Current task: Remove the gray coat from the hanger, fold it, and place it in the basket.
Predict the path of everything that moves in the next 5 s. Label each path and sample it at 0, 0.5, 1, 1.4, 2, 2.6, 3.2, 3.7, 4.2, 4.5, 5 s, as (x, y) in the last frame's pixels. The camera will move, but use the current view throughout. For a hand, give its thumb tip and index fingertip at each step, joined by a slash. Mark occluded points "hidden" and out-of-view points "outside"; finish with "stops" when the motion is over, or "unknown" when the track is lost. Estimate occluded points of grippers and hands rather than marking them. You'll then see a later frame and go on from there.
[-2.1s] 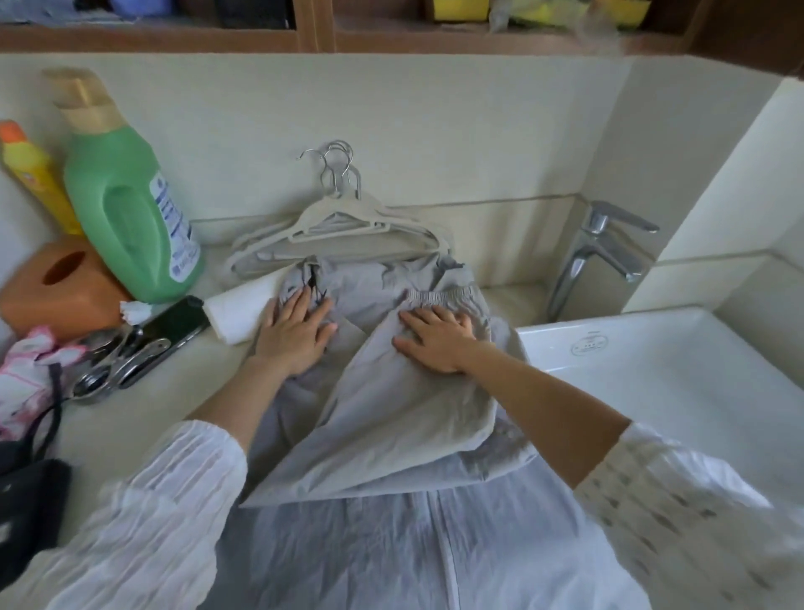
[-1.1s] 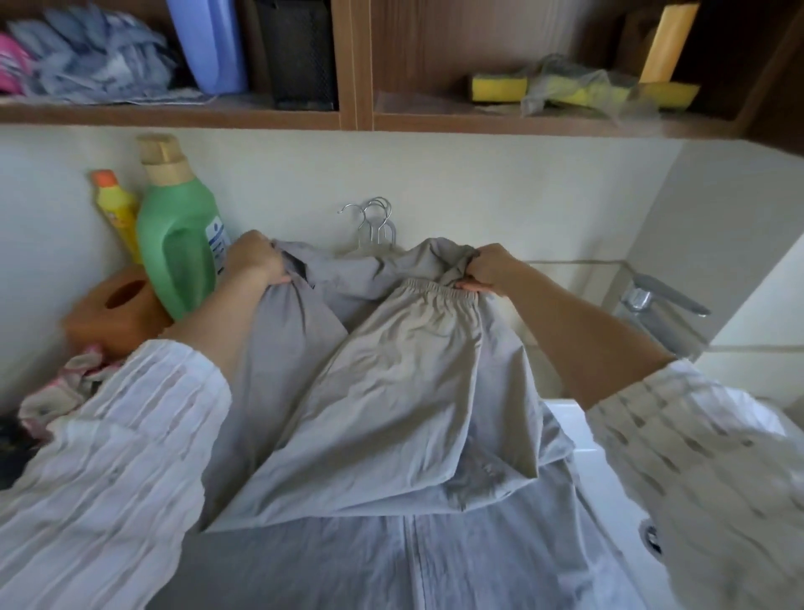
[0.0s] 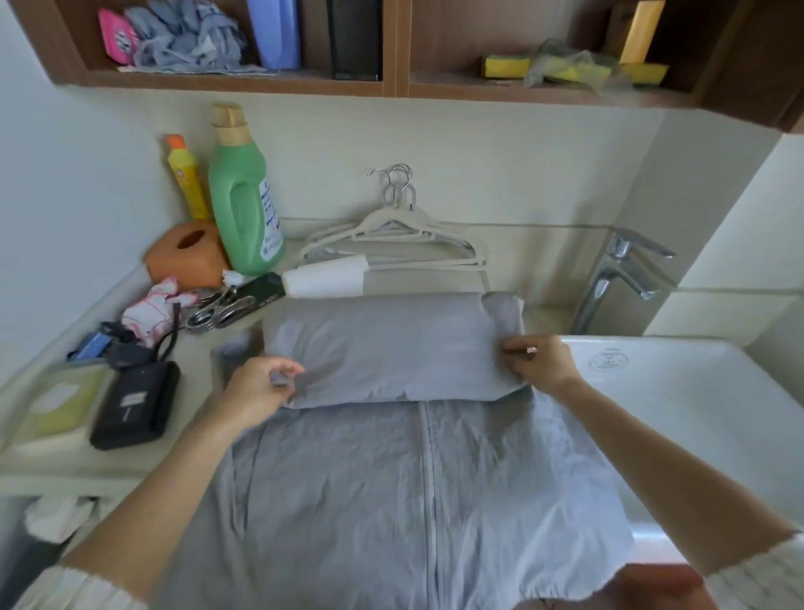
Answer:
gray coat: (402, 440) (405, 438) (400, 428) (402, 421) (400, 427) (380, 346) (384, 370) (376, 374) (384, 381) stops
left hand: (292, 392)/(301, 376) (391, 336)/(389, 309) (352, 324)/(331, 306) (335, 318)/(310, 303) (344, 325)/(342, 298) (310, 224)/(310, 221) (291, 395)/(316, 348) (376, 329)/(372, 304) (356, 308)/(351, 298) (350, 310)/(341, 297) (341, 303)/(338, 296)
right hand: (513, 361)/(505, 348) (426, 326)/(428, 304) (451, 316)/(473, 303) (474, 312)/(506, 298) (441, 333)/(452, 314) (464, 231)/(459, 227) (463, 404)/(458, 351) (445, 324)/(455, 307) (517, 314)/(535, 326) (535, 289)/(538, 297) (549, 310)/(554, 306)

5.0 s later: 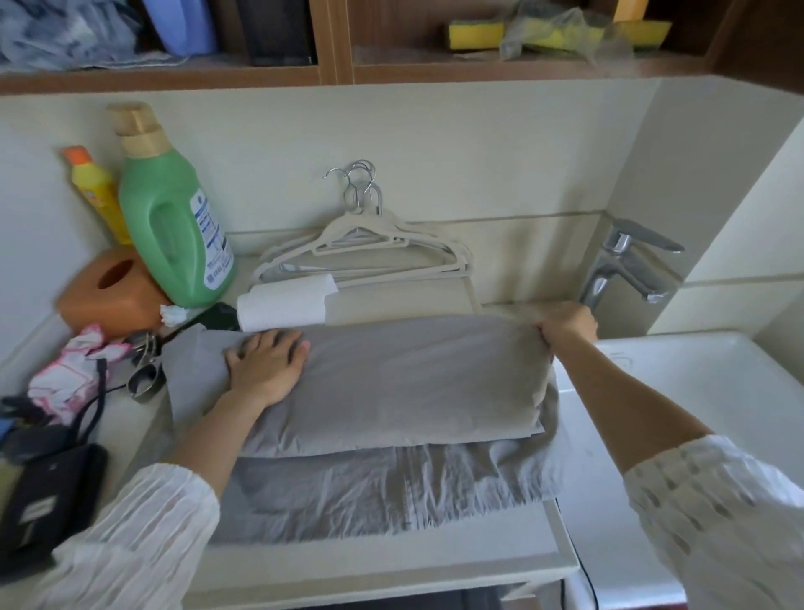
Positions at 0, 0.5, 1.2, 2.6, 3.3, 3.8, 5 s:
gray coat: (367, 421) (365, 426) (351, 417) (340, 482) (358, 474) (358, 479) (392, 493)
left hand: (301, 341)/(299, 329) (240, 362)/(222, 351) (298, 357)/(290, 317) (282, 429)/(258, 416) (385, 406)/(380, 388) (388, 402)/(381, 388) (181, 506)/(176, 467)
right hand: (543, 323)/(548, 317) (498, 337)/(525, 357) (422, 323)/(431, 318) (505, 387)/(514, 384) (555, 361)/(573, 377) (585, 385)/(602, 399) (303, 476)/(310, 427)

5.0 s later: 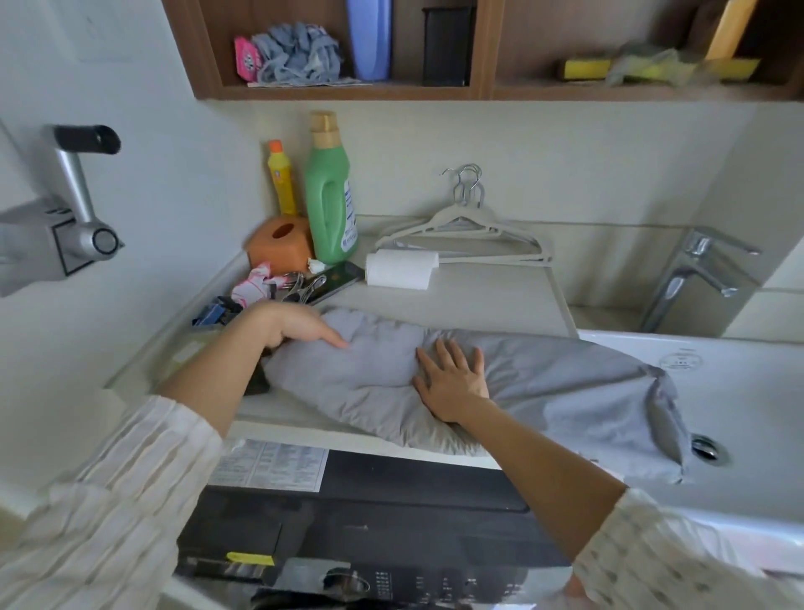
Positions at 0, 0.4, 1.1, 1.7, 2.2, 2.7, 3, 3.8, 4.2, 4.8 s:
gray coat: (484, 392) (522, 384) (539, 402) (542, 406) (469, 376) (501, 394) (489, 402) (772, 556) outside outside
left hand: (353, 354)/(337, 344) (486, 300)/(492, 328) (479, 356)/(490, 355) (454, 359)/(435, 335) (421, 295)/(421, 311) (520, 390)/(526, 393) (482, 392)/(475, 356) outside/(777, 502) outside outside
right hand: (416, 373)/(421, 345) (504, 325)/(466, 335) (498, 369)/(490, 337) (495, 384)/(512, 349) (418, 360)/(423, 340) (553, 344)/(545, 325) (518, 379)/(535, 357) outside outside outside

